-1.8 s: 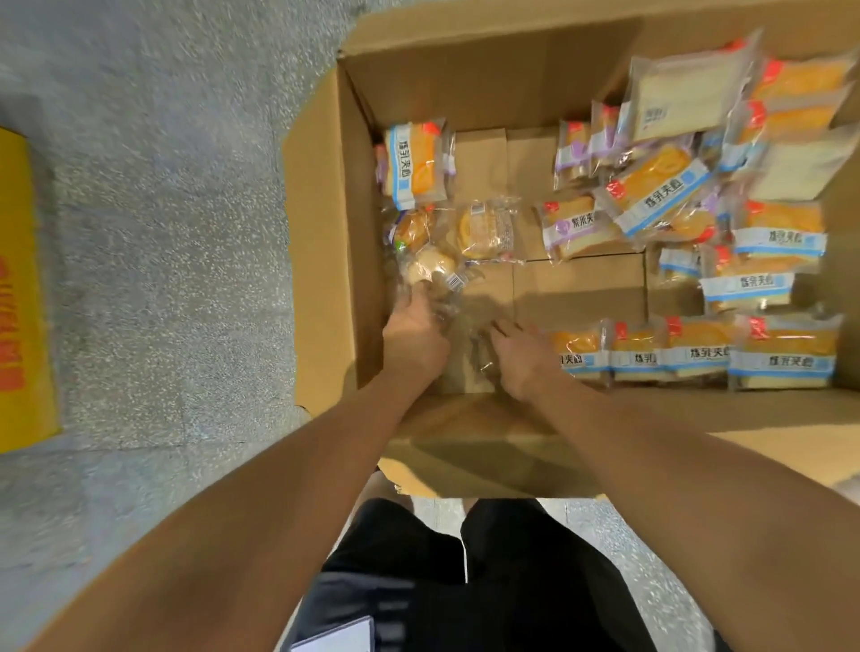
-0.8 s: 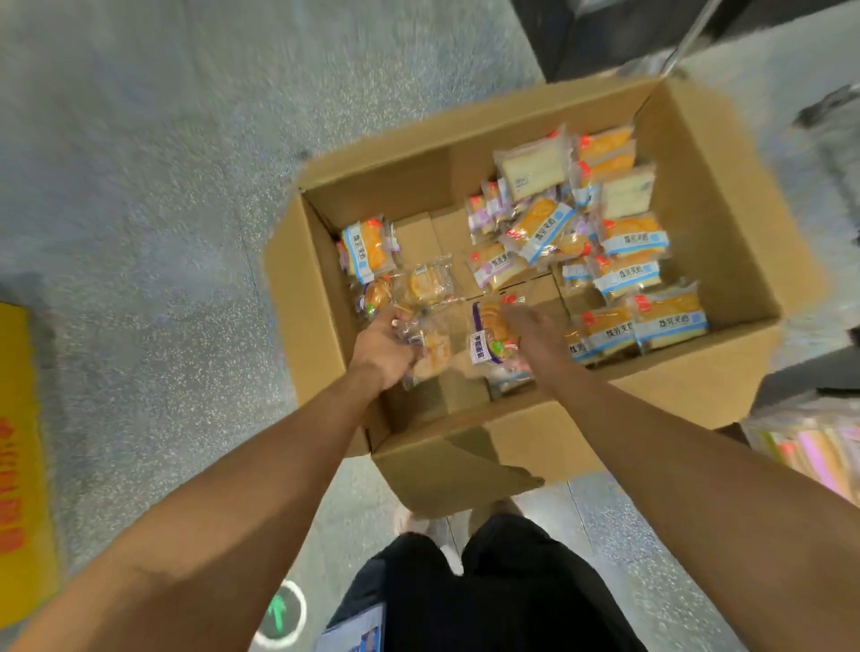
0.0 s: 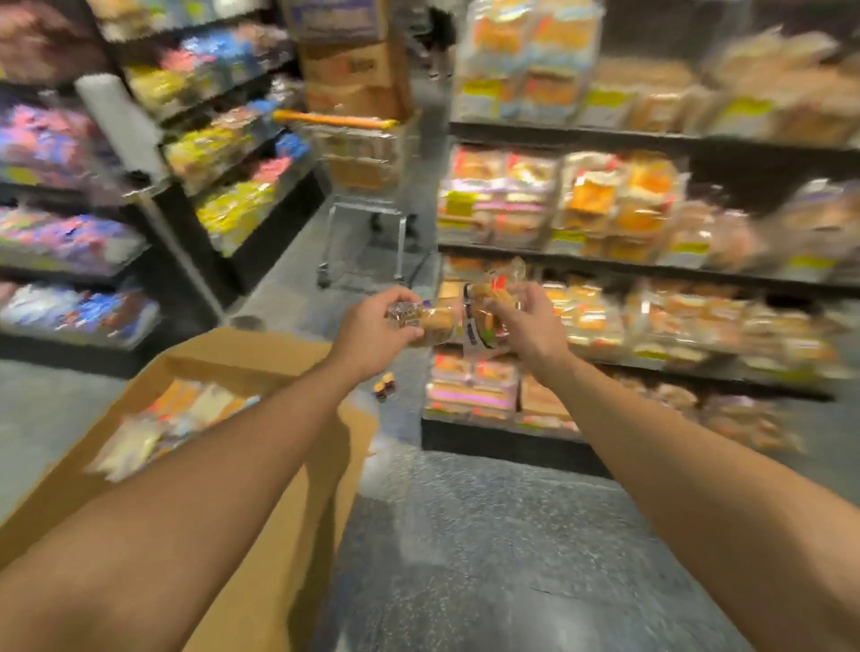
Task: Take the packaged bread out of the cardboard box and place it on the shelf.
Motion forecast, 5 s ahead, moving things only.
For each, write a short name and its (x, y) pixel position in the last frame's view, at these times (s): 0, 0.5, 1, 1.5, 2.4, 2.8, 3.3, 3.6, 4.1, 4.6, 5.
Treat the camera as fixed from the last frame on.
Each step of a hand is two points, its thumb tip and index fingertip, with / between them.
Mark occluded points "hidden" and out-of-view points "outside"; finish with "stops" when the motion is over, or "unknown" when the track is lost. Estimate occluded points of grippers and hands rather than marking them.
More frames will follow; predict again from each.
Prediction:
round bun in clear wrapper: (433, 320) (731, 151) (826, 28) (776, 71) (761, 69) (766, 66) (761, 72) stops
round bun in clear wrapper: (492, 309) (818, 156) outside outside (784, 80) (801, 76) (823, 76) stops
left hand: (423, 332)/(420, 308) (728, 163)/(738, 135) (806, 34)/(845, 1) (764, 62)/(801, 49) (791, 54)/(776, 50) (783, 43)/(778, 34) (670, 172)/(663, 158) (576, 301)/(558, 292) (287, 593)/(251, 585) (88, 643)/(62, 640) (102, 641)/(87, 637)
right hand: (485, 295)/(501, 295) (820, 159)/(841, 153) outside outside (804, 54)/(803, 53) (834, 33)/(835, 24) (711, 158)/(699, 152) (601, 282)/(595, 271) (306, 556)/(290, 523) (113, 600)/(99, 573) (143, 585)/(112, 577)

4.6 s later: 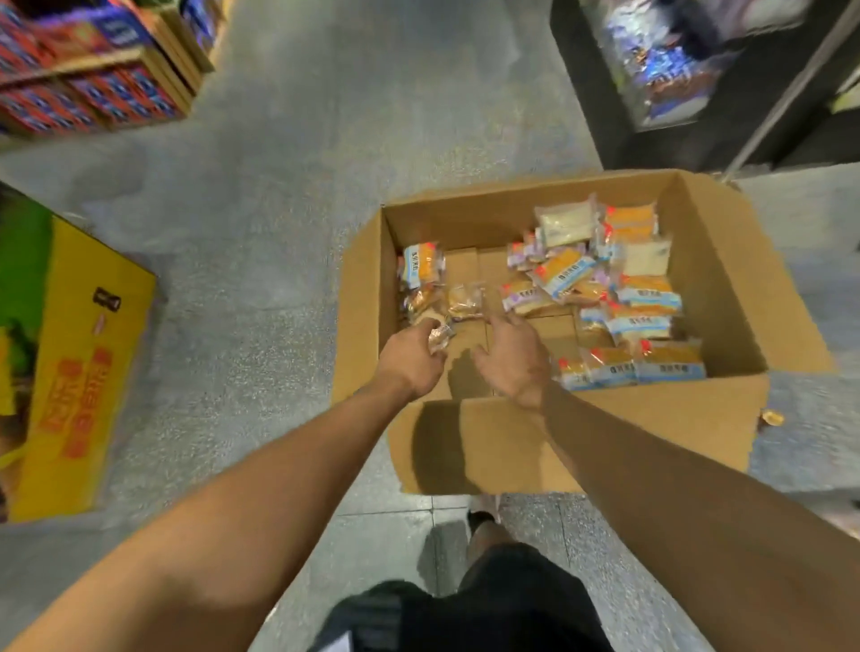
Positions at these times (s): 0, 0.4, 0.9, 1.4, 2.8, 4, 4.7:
round bun in clear wrapper: (434, 327) (434, 327) (427, 324) (455, 321) hidden hidden hidden
round bun in clear wrapper: (465, 301) (465, 301) (467, 309) (486, 322) hidden hidden hidden
left hand: (442, 351)/(437, 325) (439, 330)/(437, 314) (444, 349)/(442, 322) (439, 310)/(449, 306) unknown
right hand: (473, 346)/(485, 314) (479, 329)/(475, 300) (479, 329)/(458, 310) (487, 308)/(492, 299) unknown

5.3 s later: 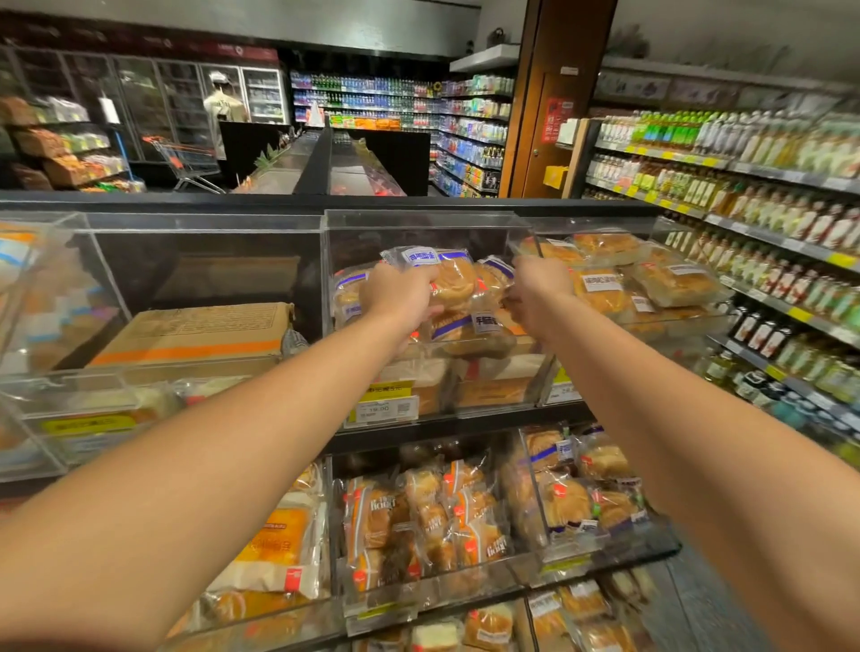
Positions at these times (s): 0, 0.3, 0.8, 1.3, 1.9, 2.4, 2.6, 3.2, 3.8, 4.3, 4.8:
round bun in clear wrapper: (443, 277) (494, 269) (504, 294) (499, 302) (515, 309) stops
left hand: (435, 271)/(419, 276) (480, 262)/(464, 286) (457, 316)/(450, 294) (464, 316)/(458, 288) (408, 391)/(403, 351) outside outside unknown
right hand: (515, 260)/(509, 273) (510, 256)/(524, 242) (515, 276)/(527, 270) (501, 297)/(499, 292) (436, 391)/(449, 349) outside outside unknown

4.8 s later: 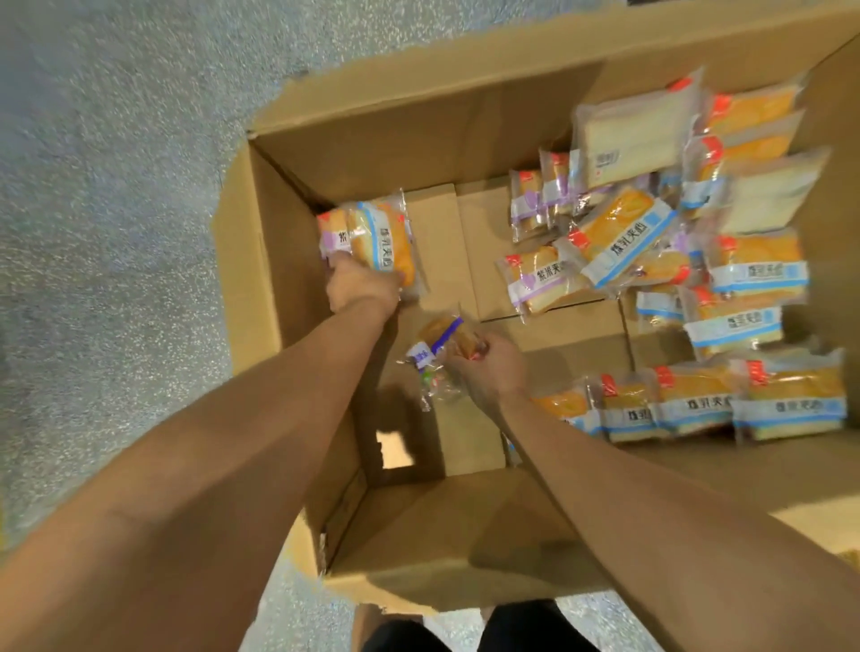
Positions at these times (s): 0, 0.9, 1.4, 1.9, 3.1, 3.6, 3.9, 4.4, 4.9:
blue-label toast packet: (382, 242) hidden hidden hidden hidden hidden hidden hidden outside

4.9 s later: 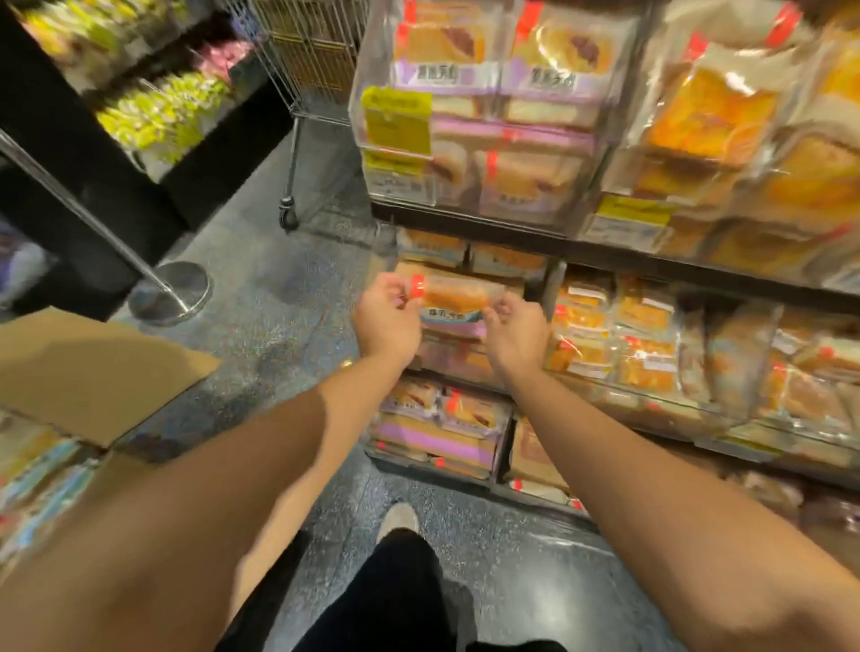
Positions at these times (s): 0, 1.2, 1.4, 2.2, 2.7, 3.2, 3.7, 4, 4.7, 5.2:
blue-label toast packet: (454, 301) (428, 252) stops
blue-label toast packet: hidden hidden hidden (4, 479) (4, 479) (4, 479) outside (6, 505) outside outside
left hand: (417, 306)/(412, 294) (412, 291)/(406, 251) (413, 301)/(404, 265) outside outside outside outside outside outside outside
right hand: (485, 310)/(483, 310) (444, 272)/(459, 255) (435, 293)/(449, 268) outside outside outside (10, 511)/outside (24, 520)/(25, 482) outside outside

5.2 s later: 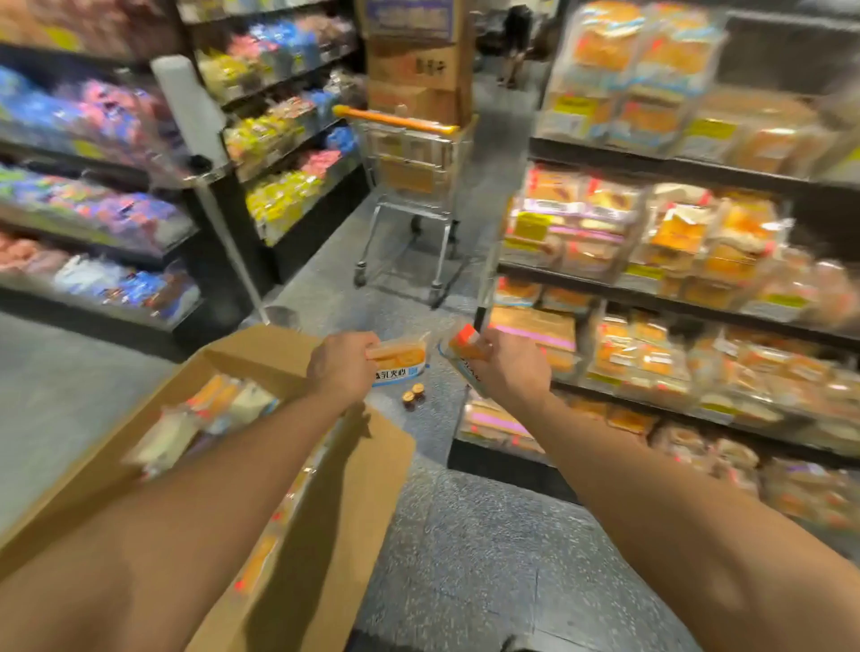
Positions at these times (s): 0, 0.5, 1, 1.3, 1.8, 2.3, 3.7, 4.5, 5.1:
blue-label toast packet: (398, 360) (551, 313) (521, 291) (523, 299) (520, 303) (515, 304) (511, 295) (511, 295) hidden
blue-label toast packet: (465, 355) (608, 316) (560, 298) (550, 303) (548, 306) (559, 305) (559, 305) (559, 305) hidden
left hand: (366, 361)/(372, 356) (525, 310)/(533, 305) (501, 295)/(508, 292) (503, 300)/(507, 297) (495, 307)/(501, 303) (492, 303)/(497, 302) (518, 312)/(515, 302) (512, 338)/(504, 325) (306, 548)/(278, 525)
right hand: (475, 355)/(483, 355) (623, 324)/(622, 322) (575, 305)/(564, 302) (560, 310)/(558, 307) (559, 318)/(558, 308) (517, 320)/(527, 315) (548, 318)/(551, 317) (535, 344)/(532, 332) (347, 534)/(325, 510)

